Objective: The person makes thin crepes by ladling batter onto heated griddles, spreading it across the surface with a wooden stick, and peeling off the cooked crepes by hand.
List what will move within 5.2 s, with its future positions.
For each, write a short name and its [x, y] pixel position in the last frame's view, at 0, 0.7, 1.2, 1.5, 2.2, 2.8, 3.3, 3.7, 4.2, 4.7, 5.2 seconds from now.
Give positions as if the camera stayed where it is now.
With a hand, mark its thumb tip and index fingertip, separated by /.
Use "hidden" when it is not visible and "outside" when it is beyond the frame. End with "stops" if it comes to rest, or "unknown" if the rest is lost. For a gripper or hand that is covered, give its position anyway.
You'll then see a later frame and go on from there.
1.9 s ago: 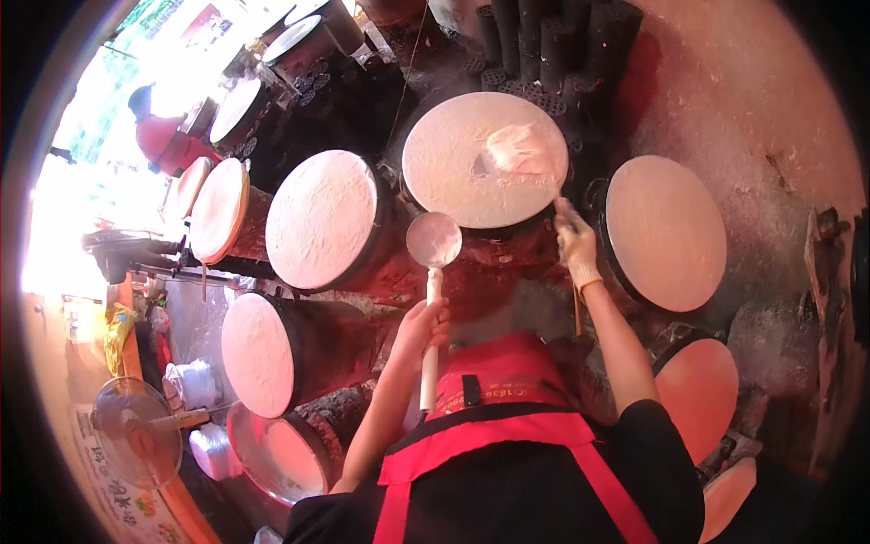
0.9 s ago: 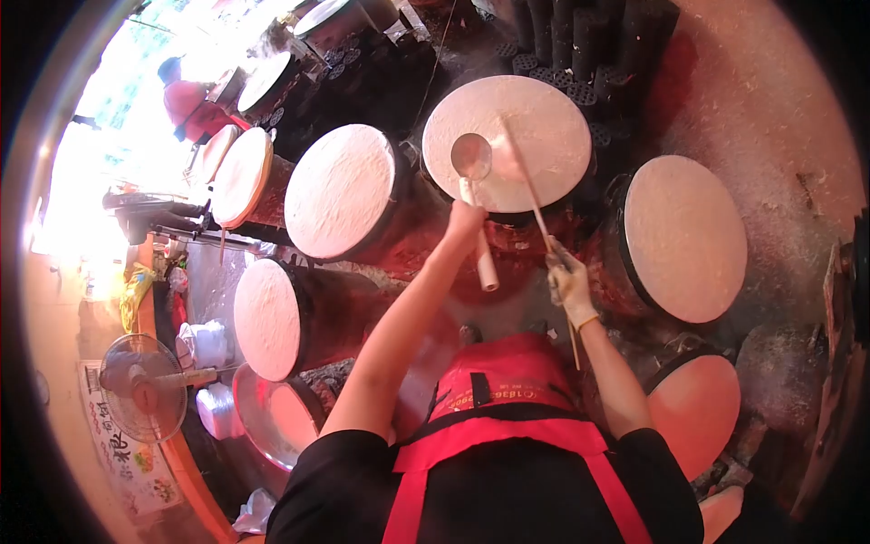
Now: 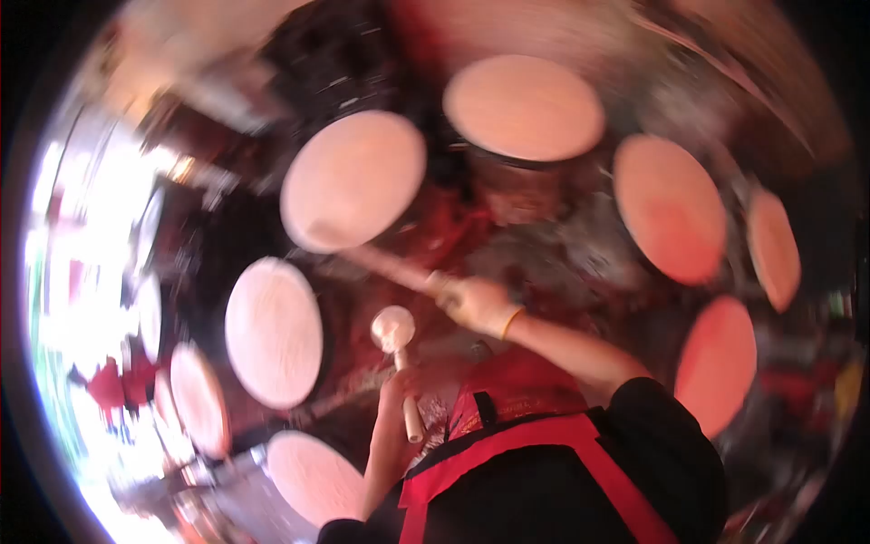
metal ladle with pale handle: [401, 356] [643, 356] [739, 386] [737, 378] [757, 263] [761, 304] [766, 442] [755, 419] [737, 438] [599, 453] [599, 468]
long flat wooden stick: [408, 275] [770, 332] [775, 331] [809, 360] [785, 242] [788, 265] [745, 475] [726, 466] [717, 454] [721, 456] [725, 456]
thin round crepe: [716, 364] [716, 364] [708, 379] [736, 383] [801, 259] [768, 257] stops
left hand: [408, 364]/[409, 368] [639, 368]/[641, 369] [734, 394]/[736, 397] [734, 387]/[733, 387] [758, 274]/[753, 276] [759, 318]/[756, 317] [758, 449]/[760, 441] [754, 423]/[755, 414] [730, 450]/[726, 448] [599, 456]/[599, 467] [604, 468]/[604, 471]
right hand: [447, 289]/[443, 278] [759, 384]/[762, 379] [768, 374]/[768, 373] [797, 381]/[796, 375] [811, 276]/[812, 270] [779, 320]/[775, 321] [727, 508]/[738, 492] [707, 484]/[718, 475] [716, 455]/[720, 448] [715, 462]/[719, 453] [726, 458]/[728, 448]

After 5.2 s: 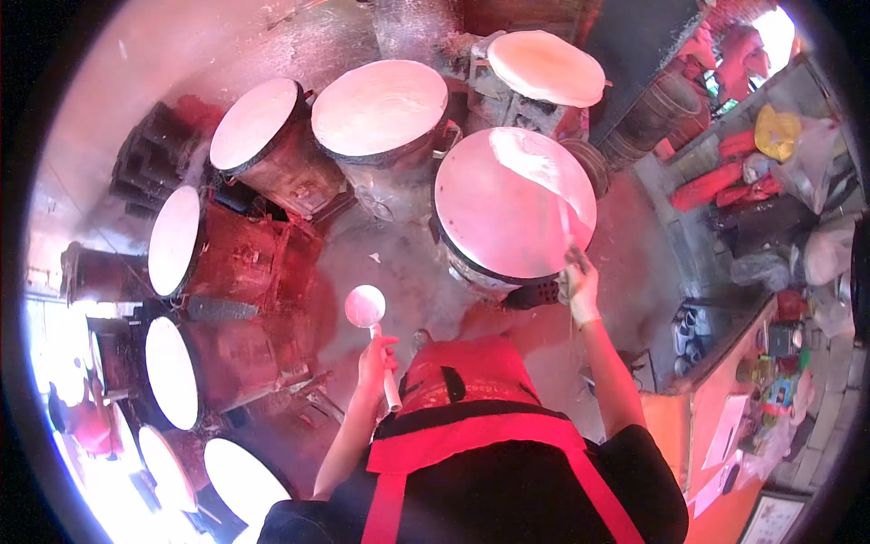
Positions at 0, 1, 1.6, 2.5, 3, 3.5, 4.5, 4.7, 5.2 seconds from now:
metal ladle with pale handle: [375, 333] [424, 370] [428, 376] [301, 381] [312, 381] [378, 368] [429, 351] stops
long flat wooden stick: [570, 252] [591, 221] [554, 250] [413, 238] [475, 319] [543, 315] [587, 285] [538, 268] [561, 282]
left hand: [378, 330]/[394, 337] [422, 367]/[437, 367] [433, 376]/[444, 378] [309, 392]/[318, 393] [319, 392]/[328, 394] [386, 380]/[397, 381] [425, 366]/[434, 365] [425, 369]/[431, 373] [430, 370]/[434, 373]
right hand: [567, 251]/[568, 241] [596, 228]/[582, 212] [604, 282]/[585, 268] [408, 248]/[420, 233] [469, 333]/[479, 321] [548, 335]/[545, 327] [574, 293]/[576, 279] [543, 276]/[555, 263] [558, 282]/[563, 266]

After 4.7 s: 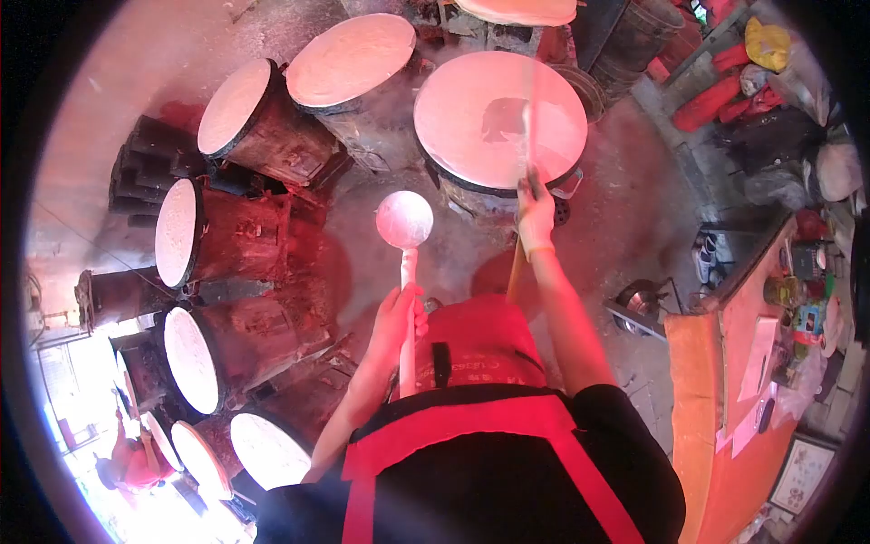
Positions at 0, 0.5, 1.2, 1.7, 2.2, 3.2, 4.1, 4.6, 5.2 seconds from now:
metal ladle with pale handle: [409, 261] [412, 263] [446, 258] [465, 182] [358, 219] [295, 297] [269, 266] [248, 264] [242, 275]
long flat wooden stick: [526, 170] [553, 180] [521, 176] [504, 218] [489, 233] [293, 320] [266, 289] [256, 286] [250, 302]
thin round crepe: [351, 60] [351, 60] [351, 60] [351, 60] [351, 60] [351, 60] [351, 60] [370, 110] [563, 49]
left hand: [412, 283]/[420, 289] [417, 283]/[423, 288] [452, 272]/[460, 276] [474, 183]/[470, 187] [364, 227]/[374, 228] [299, 299]/[306, 299] [273, 273]/[280, 271] [254, 271]/[259, 267] [247, 287]/[255, 281]
right hand: [534, 178]/[544, 164] [549, 179]/[553, 164] [550, 207]/[545, 189] [514, 245]/[512, 228] [499, 254]/[502, 234] [444, 202]/[452, 202] [427, 211]/[433, 213] [328, 165]/[316, 140] [639, 76]/[633, 70]

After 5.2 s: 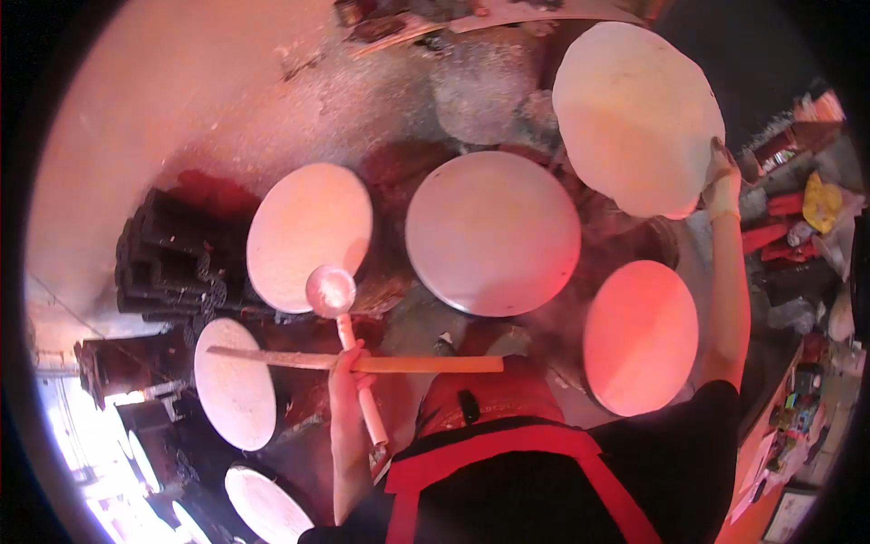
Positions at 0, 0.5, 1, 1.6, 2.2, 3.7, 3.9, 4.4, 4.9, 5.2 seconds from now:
metal ladle with pale handle: [345, 329] [451, 398] [478, 481] outside outside outside hidden outside [389, 505] [377, 118]
long flat wooden stick: [353, 363] [475, 430] [502, 491] outside outside outside outside outside [499, 274] [488, 129]
thin round crepe: [638, 120] [628, 148] [556, 76] stops
left hand: [353, 344]/[361, 338] [455, 414]/[460, 406] [484, 469]/[494, 466] outside outside outside unknown
right hand: [711, 138]/[703, 134] [688, 171]/[680, 170] [515, 364]/[489, 374] outside outside outside outside [500, 524]/[499, 541] [553, 291]/[540, 291] [545, 164]/[532, 164]

